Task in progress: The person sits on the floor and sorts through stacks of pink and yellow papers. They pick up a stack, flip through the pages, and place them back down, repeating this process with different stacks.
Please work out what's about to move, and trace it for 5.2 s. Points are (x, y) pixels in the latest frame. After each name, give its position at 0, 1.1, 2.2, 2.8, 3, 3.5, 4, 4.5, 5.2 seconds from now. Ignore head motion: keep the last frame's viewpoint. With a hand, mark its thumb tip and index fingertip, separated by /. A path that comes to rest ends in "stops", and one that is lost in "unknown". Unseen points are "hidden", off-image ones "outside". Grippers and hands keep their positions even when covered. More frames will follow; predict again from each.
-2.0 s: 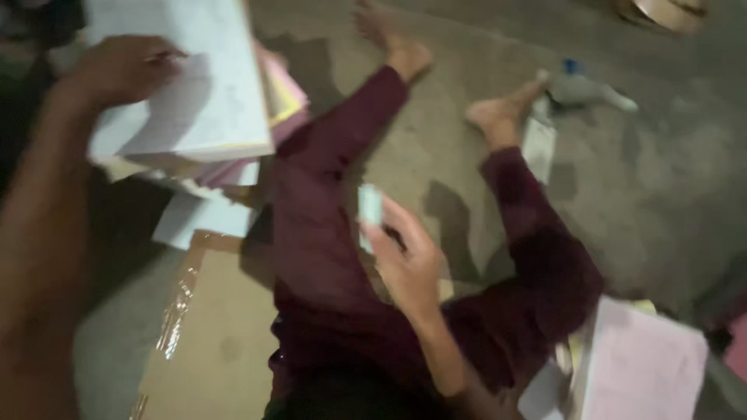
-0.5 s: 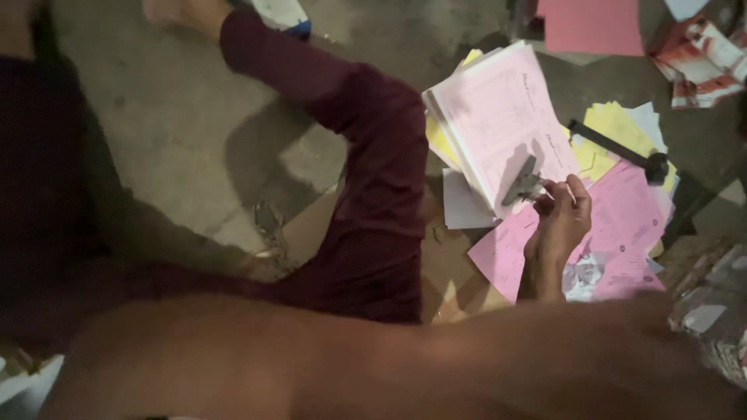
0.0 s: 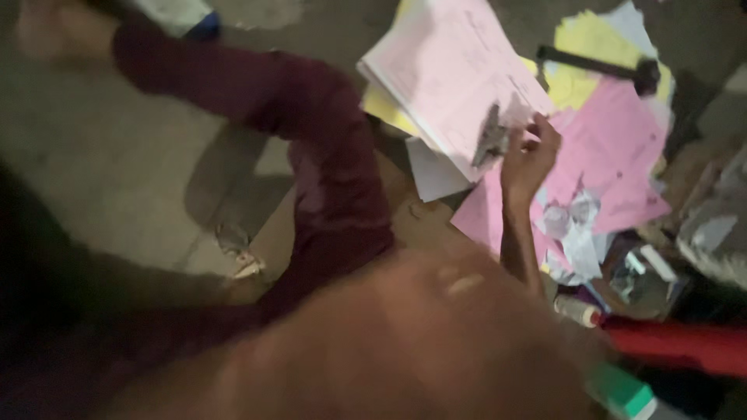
stack of pink printed forms: (453, 82) (427, 86) (184, 260) (136, 139) (132, 142) (110, 126) (75, 66) (68, 58) (83, 51)
large metal bulldog clip: (493, 138) (563, 155) (499, 104) stops
left hand: (425, 309)/(449, 295) (441, 124)/(434, 123) (86, 275)/(128, 252) (117, 174)/(110, 187) (120, 184)/(112, 180) (75, 171)/(64, 154) (11, 159)/outside (24, 119)/(7, 96) (10, 107)/outside
right hand: (517, 129)/(535, 114) (588, 165)/(578, 173) (229, 151)/(205, 123) (172, 112)/(195, 70) (174, 104)/(186, 66) (178, 78)/(172, 64) (219, 69)/outside (165, 33)/outside (163, 31)/outside

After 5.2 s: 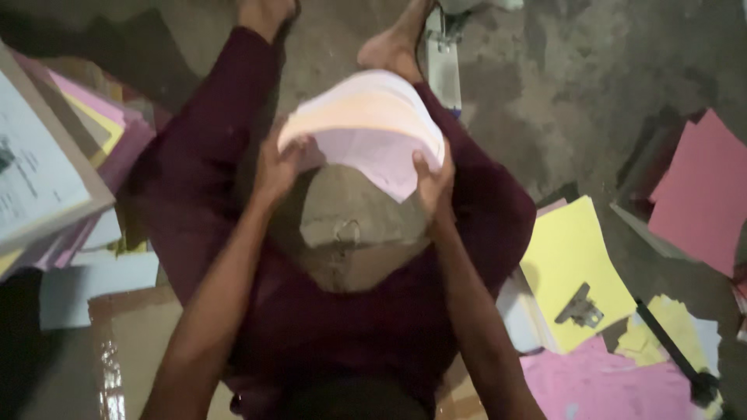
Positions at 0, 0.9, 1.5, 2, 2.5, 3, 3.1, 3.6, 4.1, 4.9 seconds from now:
stack of pink printed forms: (364, 131) (364, 155) (319, 165) (352, 128) (360, 141) (364, 139) (352, 145) (359, 152) (351, 145) (355, 188)
left hand: (306, 131)/(297, 108) (328, 154)/(310, 108) (306, 196)/(294, 192) (303, 187)/(278, 135) (303, 169)/(284, 131) (317, 165)/(290, 110) (322, 167)/(288, 110) (319, 164)/(289, 119) (319, 156)/(303, 127) (315, 189)/(315, 184)
right hand: (417, 148)/(429, 127) (407, 153)/(447, 117) (345, 181)/(363, 181) (379, 173)/(381, 152) (393, 180)/(398, 169) (359, 97)/(366, 21) (302, 84)/(295, 16) (313, 92)/(315, 27) (342, 142)/(373, 63) (401, 182)/(410, 167)

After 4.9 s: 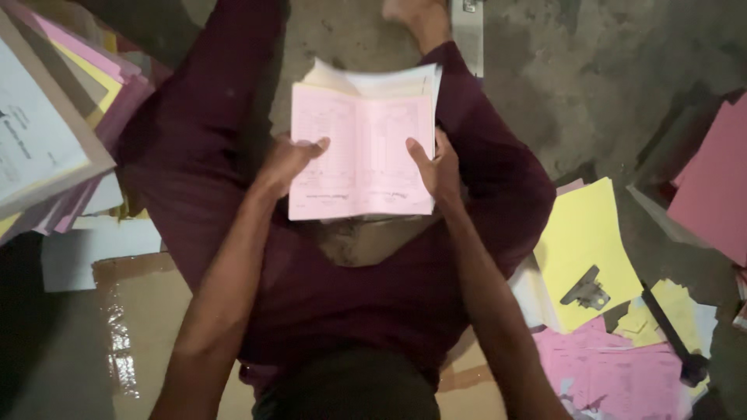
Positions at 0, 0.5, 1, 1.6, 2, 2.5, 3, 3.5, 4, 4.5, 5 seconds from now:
stack of pink printed forms: (363, 146) (367, 118) (392, 119) (357, 115) (345, 132) (362, 107) (380, 104) (365, 106) (366, 105) (364, 123) (356, 120)
left hand: (323, 144)/(323, 140) (303, 132)/(292, 106) (347, 132)/(346, 57) (319, 143)/(305, 113) (319, 151)/(308, 139) (310, 120)/(297, 94) (334, 123)/(322, 99) (347, 132)/(319, 85) (343, 135)/(330, 103) (288, 131)/(243, 97) (297, 149)/(294, 130)
right hand: (411, 142)/(420, 129) (417, 149)/(439, 129) (415, 152)/(429, 133) (395, 140)/(406, 116) (374, 151)/(382, 136) (394, 143)/(401, 126) (407, 135)/(420, 118) (375, 117)/(411, 20) (387, 117)/(405, 47) (430, 133)/(433, 115) (404, 139)/(414, 125)

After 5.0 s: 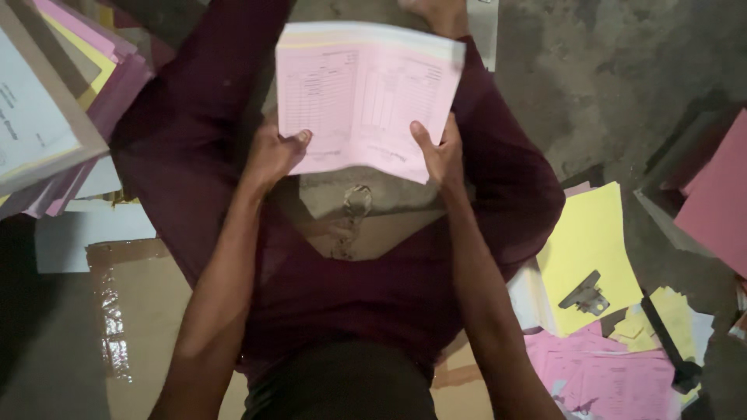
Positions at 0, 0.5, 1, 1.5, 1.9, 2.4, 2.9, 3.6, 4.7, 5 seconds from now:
stack of pink printed forms: (366, 103) (371, 105) (379, 100) (347, 134) (364, 92) (361, 106) (365, 105) (372, 108) (368, 114) (365, 112)
left hand: (304, 131)/(301, 111) (319, 99)/(317, 23) (339, 111)/(333, 65) (321, 147)/(309, 136) (326, 135)/(310, 108) (318, 131)/(304, 111) (316, 127)/(302, 105) (314, 133)/(304, 111) (314, 136)/(302, 113) (310, 136)/(298, 111)
right hand: (417, 126)/(427, 110) (414, 138)/(422, 119) (439, 120)/(505, 99) (373, 155)/(374, 146) (384, 143)/(395, 122) (388, 149)/(400, 123) (389, 146)/(401, 126) (460, 144)/(470, 67) (437, 151)/(474, 84) (432, 140)/(464, 128)

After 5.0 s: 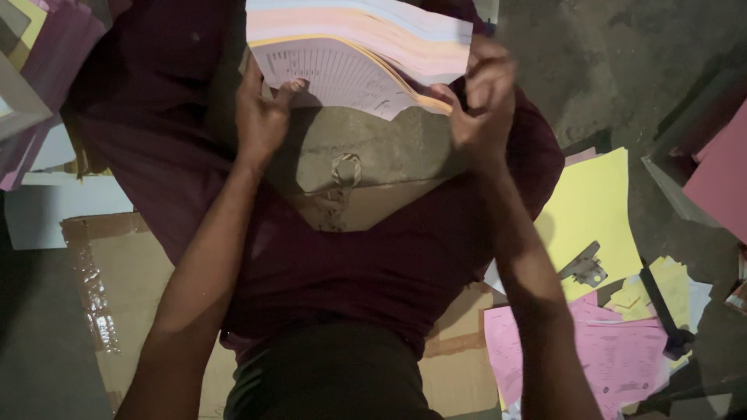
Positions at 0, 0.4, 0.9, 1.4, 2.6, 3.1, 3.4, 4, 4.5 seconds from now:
stack of pink printed forms: (360, 56) (356, 54) (354, 65) (338, 107) stops
left hand: (298, 84)/(282, 55) (295, 82)/(281, 55) (300, 88)/(284, 62) (297, 83)/(286, 80) (332, 88)/(346, 97) (335, 91)/(349, 106) (336, 91)/(350, 106) (305, 80)/(322, 85) (305, 80)/(323, 85)
right hand: (436, 92)/(473, 78) (419, 126)/(435, 78) (404, 93)/(414, 76) (382, 85)/(384, 67) (353, 112)/(353, 83) (346, 112)/(354, 82) (340, 115)/(354, 80) (380, 74)/(384, 40) (397, 85)/(375, 57)

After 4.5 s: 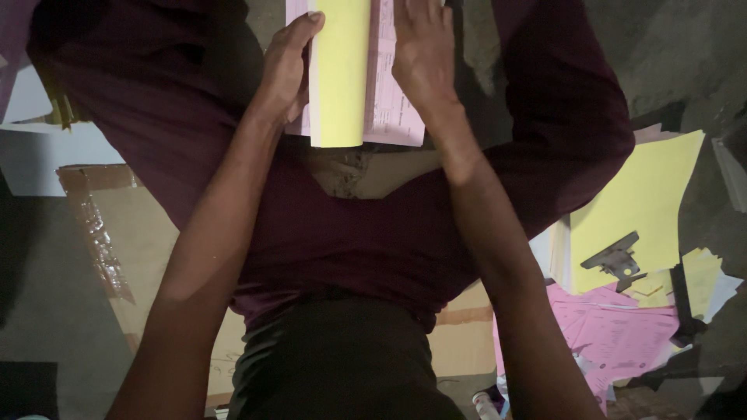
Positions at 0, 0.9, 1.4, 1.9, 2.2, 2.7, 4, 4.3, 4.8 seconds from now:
stack of pink printed forms: (357, 56) (364, 73) (365, 70) (366, 54) (379, 29) (391, 1) (409, 11) (431, 31) (407, 12)
left hand: (317, 18)/(338, 26) (298, 24)/(320, 31) (312, 29)/(332, 37) (359, 48)/(366, 39) (316, 38)/outside (341, 49)/(315, 3) (344, 42)/outside (328, 18)/outside (326, 30)/outside
right hand: (424, 35)/outside (426, 50)/(428, 47) (423, 39)/(421, 48) (408, 52)/(408, 47) (421, 52)/(420, 48) (422, 52)/(448, 14) (394, 24)/outside (544, 9)/outside (481, 45)/(492, 22)

